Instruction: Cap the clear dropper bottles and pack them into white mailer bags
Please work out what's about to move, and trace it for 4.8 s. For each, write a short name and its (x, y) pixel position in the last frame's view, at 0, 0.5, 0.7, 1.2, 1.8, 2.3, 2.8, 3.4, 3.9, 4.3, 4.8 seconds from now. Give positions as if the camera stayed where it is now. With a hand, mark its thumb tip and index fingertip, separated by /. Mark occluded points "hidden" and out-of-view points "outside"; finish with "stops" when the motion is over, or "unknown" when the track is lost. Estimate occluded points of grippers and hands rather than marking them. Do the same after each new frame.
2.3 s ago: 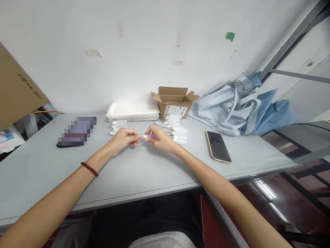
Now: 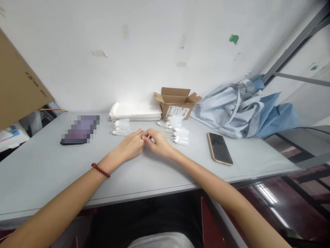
clear dropper bottle with white cap: (162, 124) (162, 124) (162, 124) (161, 123) (154, 123) (152, 124) (150, 126) (150, 126) (147, 130) stops
left hand: (144, 141)/(147, 142) (145, 141)/(149, 139) (145, 141)/(149, 140) (144, 137)/(144, 139) (140, 131)/(141, 125) (140, 127)/(142, 128) (141, 126)/(143, 128) (141, 127)/(142, 130) (141, 130)/(142, 132) (142, 131)/(143, 135) (146, 132)/(145, 132)
right hand: (143, 137)/(143, 140) (142, 139)/(139, 140) (142, 138)/(141, 137) (158, 127)/(155, 124) (160, 126)/(156, 122) (158, 126)/(153, 123) (156, 127)/(151, 124) (156, 128)/(150, 125) (153, 132)/(147, 130) (153, 134)/(147, 131) (153, 131)/(148, 129)

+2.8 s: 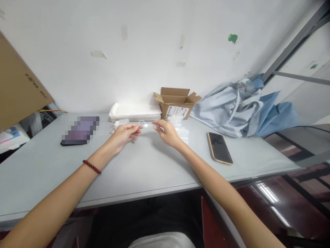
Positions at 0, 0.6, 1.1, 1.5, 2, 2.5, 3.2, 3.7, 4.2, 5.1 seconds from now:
clear dropper bottle with white cap: (150, 126) (149, 127) (147, 130) (147, 131) (147, 129) (148, 131) (142, 125) (122, 119) hidden hidden
clear dropper bottle with white cap: hidden hidden hidden hidden hidden hidden hidden (173, 118) (173, 118) (152, 123)
left hand: (141, 127)/(142, 129) (140, 128)/(142, 130) (141, 131)/(142, 132) (142, 132)/(142, 135) (145, 133)/(144, 132) (142, 132)/(141, 133) (132, 126)/(131, 128) (112, 119)/(112, 118) (124, 121)/(126, 117) (142, 129)/(142, 131)
right hand: (156, 127)/(151, 125) (155, 128)/(150, 126) (152, 133)/(147, 130) (153, 134)/(147, 131) (153, 131)/(147, 129) (153, 133)/(147, 131) (158, 124)/(156, 120) (175, 120)/(171, 115) (176, 119)/(172, 116) (157, 124)/(154, 122)

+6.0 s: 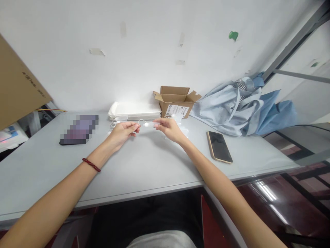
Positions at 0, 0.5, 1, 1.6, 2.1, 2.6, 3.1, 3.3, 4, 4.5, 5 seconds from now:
clear dropper bottle with white cap: (150, 125) (149, 129) (148, 129) (149, 127) (149, 128) (149, 127) (121, 121) (121, 124) hidden hidden hidden
clear dropper bottle with white cap: hidden hidden hidden hidden hidden hidden (177, 116) (177, 117) (164, 114) (152, 122) (153, 121)
left hand: (140, 126)/(140, 129) (141, 131)/(139, 135) (142, 130)/(140, 135) (141, 128)/(141, 132) (143, 129)/(141, 133) (141, 128)/(141, 131) (114, 121)/(112, 124) (113, 121)/(112, 126) (133, 124)/(134, 124) (139, 128)/(140, 129) (139, 126)/(139, 129)
right hand: (155, 126)/(152, 124) (154, 129)/(150, 127) (153, 129)/(150, 128) (155, 127)/(151, 127) (155, 127)/(152, 128) (154, 127)/(151, 127) (181, 117)/(178, 111) (180, 119)/(176, 113) (168, 114)/(165, 114) (158, 122)/(155, 121) (159, 122)/(157, 120)

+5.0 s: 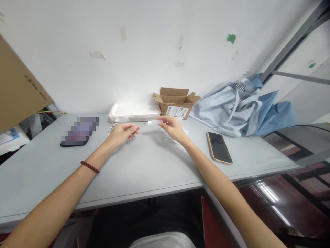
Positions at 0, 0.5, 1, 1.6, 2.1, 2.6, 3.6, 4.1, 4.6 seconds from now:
clear dropper bottle with white cap: (153, 123) (150, 126) (150, 126) (150, 126) (150, 129) (148, 133) (154, 127) (142, 123) hidden
left hand: (139, 127)/(139, 131) (140, 129)/(140, 132) (141, 130)/(141, 133) (142, 130)/(141, 133) (142, 133)/(141, 137) (142, 137)/(141, 142) (143, 133)/(144, 137) (134, 127)/(133, 131) unknown
right hand: (159, 123)/(157, 121) (157, 126)/(153, 123) (156, 126)/(153, 123) (157, 126)/(153, 124) (156, 129)/(152, 127) (154, 133)/(149, 131) (160, 126)/(155, 124) (165, 119)/(162, 118) (174, 123)/(171, 120)

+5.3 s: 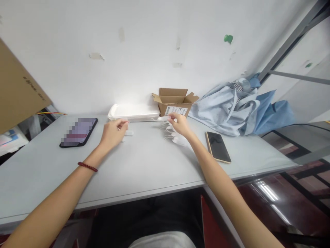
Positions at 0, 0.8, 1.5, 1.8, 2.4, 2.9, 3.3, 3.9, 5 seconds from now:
clear dropper bottle with white cap: (164, 118) (151, 124) (150, 124) (150, 124) (147, 129) (147, 129) (147, 130) (148, 127) (121, 121)
left hand: (128, 124)/(129, 125) (140, 129)/(139, 133) (141, 130)/(140, 133) (140, 129)/(140, 133) (139, 132)/(138, 135) (140, 133)/(139, 136) (141, 135)/(140, 138) (139, 127)/(139, 134) (111, 122)/(110, 126)
right hand: (169, 119)/(166, 118) (158, 125)/(154, 121) (158, 125)/(154, 122) (158, 125)/(154, 122) (154, 129)/(151, 127) (154, 130)/(150, 127) (155, 130)/(150, 127) (155, 128)/(151, 125) (175, 122)/(172, 119)

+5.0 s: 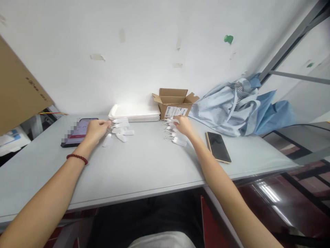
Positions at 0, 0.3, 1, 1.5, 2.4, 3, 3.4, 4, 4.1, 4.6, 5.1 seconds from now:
clear dropper bottle with white cap: (173, 121) (173, 122) (161, 119) (153, 123) (150, 126) (148, 129) stops
left hand: (112, 122)/(111, 126) (117, 121)/(117, 117) (131, 124)/(133, 123) (140, 129)/(141, 134) (141, 129)/(138, 135) (142, 131)/(140, 137) (142, 131)/(140, 138) (142, 132)/(139, 138) (142, 132)/(138, 139) (139, 127)/(141, 133) (142, 132)/(140, 137)
right hand: (175, 122)/(173, 119) (177, 123)/(173, 119) (166, 118)/(163, 117) (157, 121)/(156, 121) (155, 121)/(155, 126) (152, 124)/(153, 131) (152, 125)/(153, 134) (151, 126)/(151, 133) (151, 126)/(150, 133) (152, 123)/(153, 133) (152, 124)/(158, 136)

